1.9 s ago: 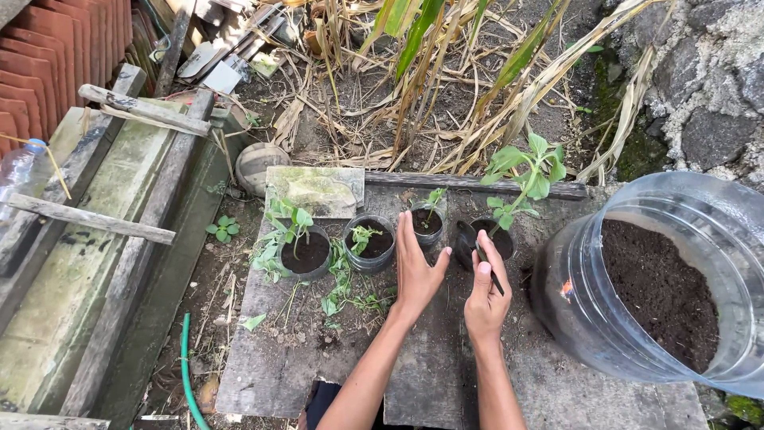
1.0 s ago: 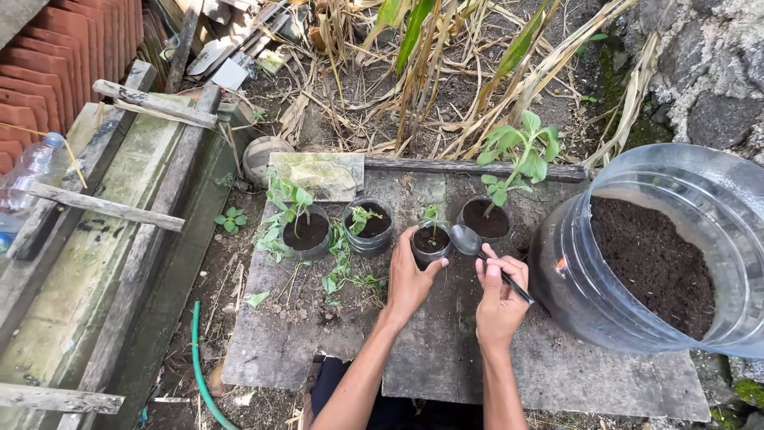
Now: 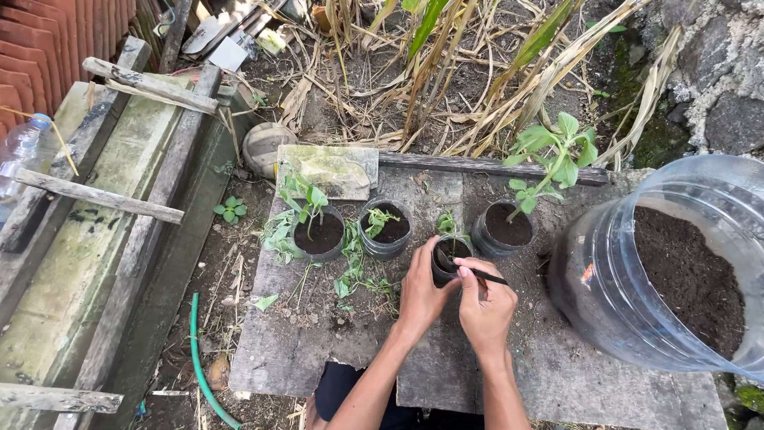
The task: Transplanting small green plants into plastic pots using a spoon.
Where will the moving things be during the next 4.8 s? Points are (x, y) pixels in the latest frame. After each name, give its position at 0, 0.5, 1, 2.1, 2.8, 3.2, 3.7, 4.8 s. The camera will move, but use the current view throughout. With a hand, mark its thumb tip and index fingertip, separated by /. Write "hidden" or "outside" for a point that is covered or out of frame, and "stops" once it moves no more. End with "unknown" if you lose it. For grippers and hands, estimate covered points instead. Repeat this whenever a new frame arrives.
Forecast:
black plastic spoon: (468, 270) (466, 260) (465, 256) (487, 260) (466, 244) (497, 256) (513, 257) (499, 262)
left hand: (460, 279)/(435, 236) (460, 281)/(434, 236) (458, 277)/(434, 234) (467, 280)/(434, 234) (459, 276)/(435, 233) (468, 284)/(443, 231) (446, 251)/(439, 210) (465, 269)/(417, 228)
right hand: (465, 267)/(462, 261) (461, 259)/(457, 254) (459, 257)/(456, 252) (484, 258)/(481, 250) (467, 244)/(466, 240) (493, 256)/(489, 250) (518, 254)/(511, 248) (498, 266)/(494, 256)

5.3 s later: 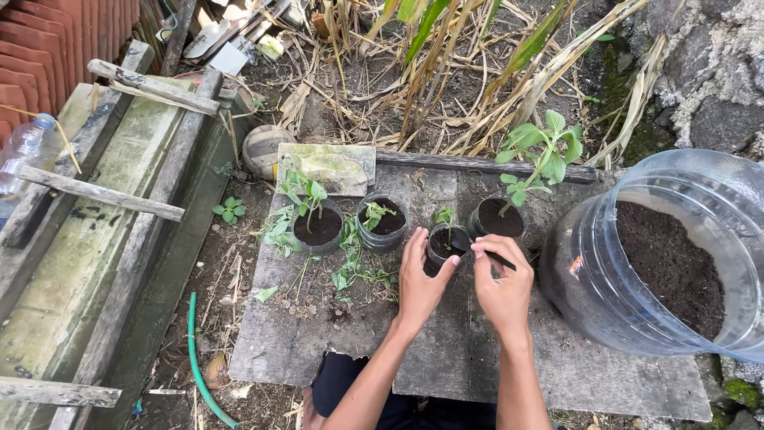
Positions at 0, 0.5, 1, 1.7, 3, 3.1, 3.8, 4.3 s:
black plastic spoon: (481, 251) (468, 248) (496, 257) (479, 252) (470, 258) (463, 263) (451, 261) (474, 269)
wider plastic pot with curled leafy seedling: (381, 222) (381, 222) (381, 222) (381, 222) (381, 222) (381, 222) (384, 220) (396, 231)
left hand: (457, 259)/(423, 228) (456, 263)/(426, 226) (460, 269)/(427, 227) (453, 271)/(429, 230) (410, 254)/(384, 229) (402, 248)/(374, 225) (405, 240)/(357, 200) (414, 252)/(369, 207)
right hand: (480, 251)/(475, 245) (468, 254)/(464, 246) (498, 260)/(497, 250) (477, 246)/(476, 245) (468, 265)/(465, 255) (461, 267)/(457, 257) (453, 268)/(453, 253) (481, 274)/(477, 262)

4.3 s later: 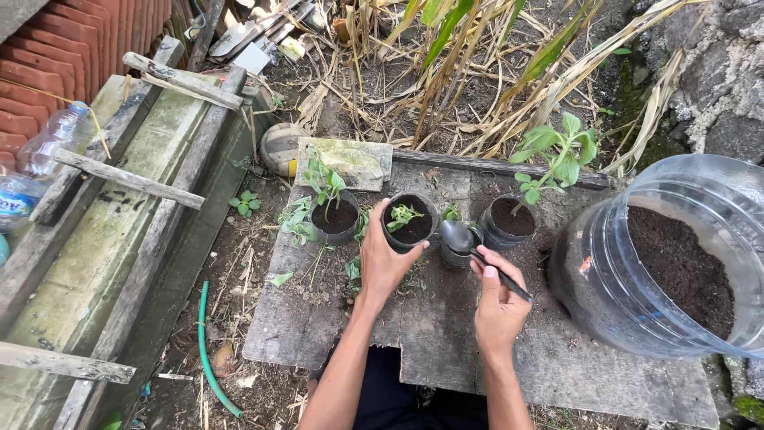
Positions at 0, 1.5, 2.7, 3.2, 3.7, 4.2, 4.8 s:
black plastic spoon: (483, 262) (551, 287) (500, 266) (499, 261) (496, 261) (502, 260) (504, 260)
wider plastic pot with curled leafy seedling: (408, 223) (506, 270) (471, 252) stops
left hand: (425, 245)/(383, 199) (514, 301)/(488, 238) (481, 283)/(449, 224) stops
right hand: (490, 267)/(487, 255) (560, 292)/(558, 283) (500, 263)/(501, 261) (505, 256)/(503, 255) (497, 258)/(499, 257) (507, 260)/(504, 255) (505, 261)/(502, 254)

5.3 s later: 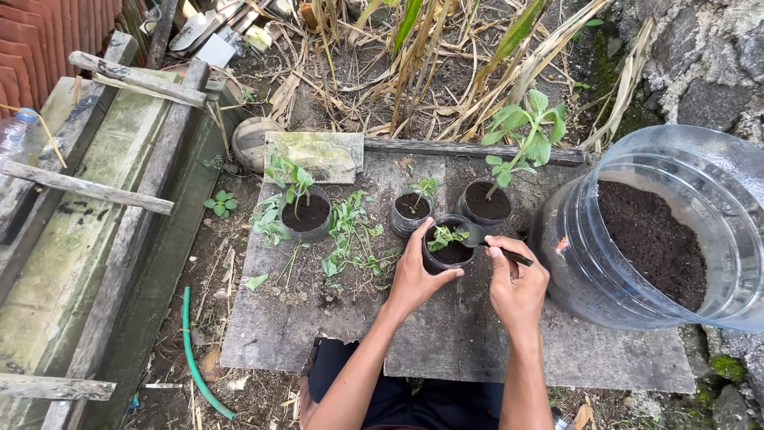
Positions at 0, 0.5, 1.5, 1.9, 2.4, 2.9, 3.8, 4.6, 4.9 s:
black plastic spoon: (493, 248) (482, 252) (489, 255) (494, 257) (493, 260) (493, 262) (490, 264) (488, 264) (495, 266)
left hand: (462, 275)/(428, 218) (468, 277)/(427, 223) (453, 286)/(430, 218) (463, 287)/(425, 226) (460, 293)/(443, 223) (460, 288)/(448, 249) (451, 288)/(441, 250) (454, 289)/(442, 243) (460, 290)/(441, 236)
right hand: (494, 248)/(491, 240) (479, 252)/(480, 245) (490, 259)/(482, 251) (495, 261)/(486, 252) (491, 262)/(480, 253) (492, 265)/(484, 257) (482, 267)/(476, 258) (481, 265)/(474, 255) (492, 266)/(487, 258)

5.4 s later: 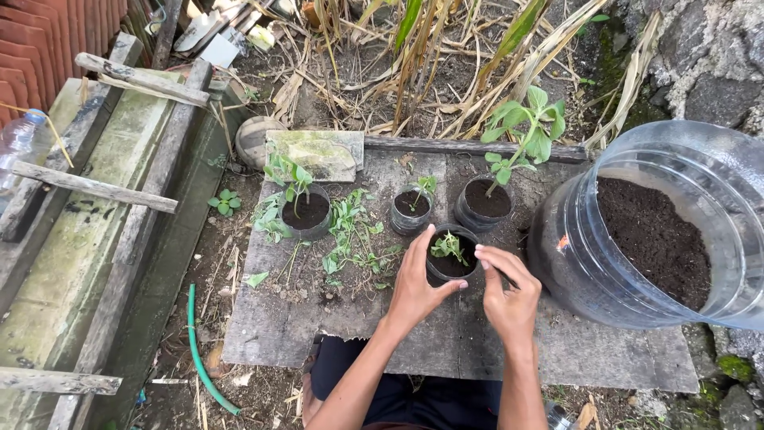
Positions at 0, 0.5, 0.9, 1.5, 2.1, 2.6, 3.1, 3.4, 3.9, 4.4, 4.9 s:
black plastic spoon: (492, 263) (493, 261) (497, 258) (510, 257) (503, 258) (503, 259) (507, 261) (503, 260) (519, 262) (510, 266) (504, 264)
wider plastic pot with curled leafy seedling: (452, 254) (455, 254) (456, 255) (463, 252) (460, 248) (459, 250) (460, 252) (459, 252) (460, 253) (466, 251) (468, 255)
left hand: (466, 288)/(428, 225) (471, 286)/(430, 225) (463, 288)/(442, 219) (467, 282)/(447, 218) (477, 279)/(439, 222) (452, 282)/(439, 221) (461, 288)/(443, 221) (463, 286)/(444, 222) (470, 285)/(437, 223) (464, 253)/(452, 220) (466, 242)/(460, 220)
right hand: (485, 261)/(481, 250) (487, 258)/(484, 248) (492, 259)/(487, 249) (509, 258)/(507, 249) (500, 257)/(499, 248) (501, 259)/(499, 250) (505, 261)/(502, 252) (502, 261)/(499, 251) (519, 262)/(517, 252) (510, 260)/(510, 253) (501, 258)/(499, 253)

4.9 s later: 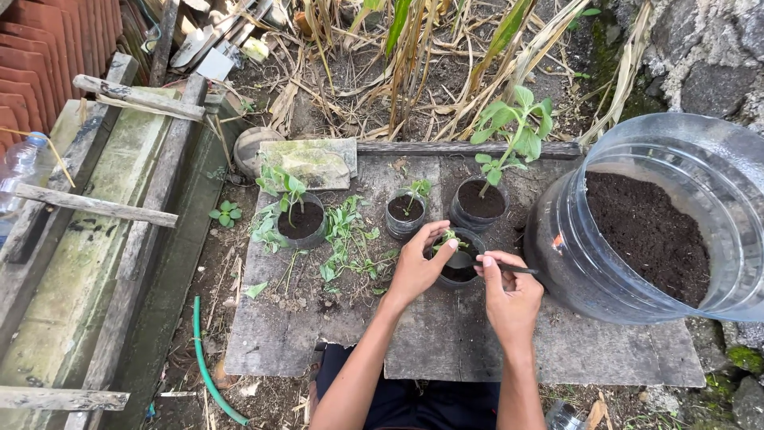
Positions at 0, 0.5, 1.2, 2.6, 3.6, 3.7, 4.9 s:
left hand: (453, 245)/(447, 223) (458, 293)/(447, 228) (458, 290)/(454, 243) (457, 292)/(451, 245) (458, 291)/(452, 243) (458, 291)/(451, 243) (462, 291)/(445, 237)

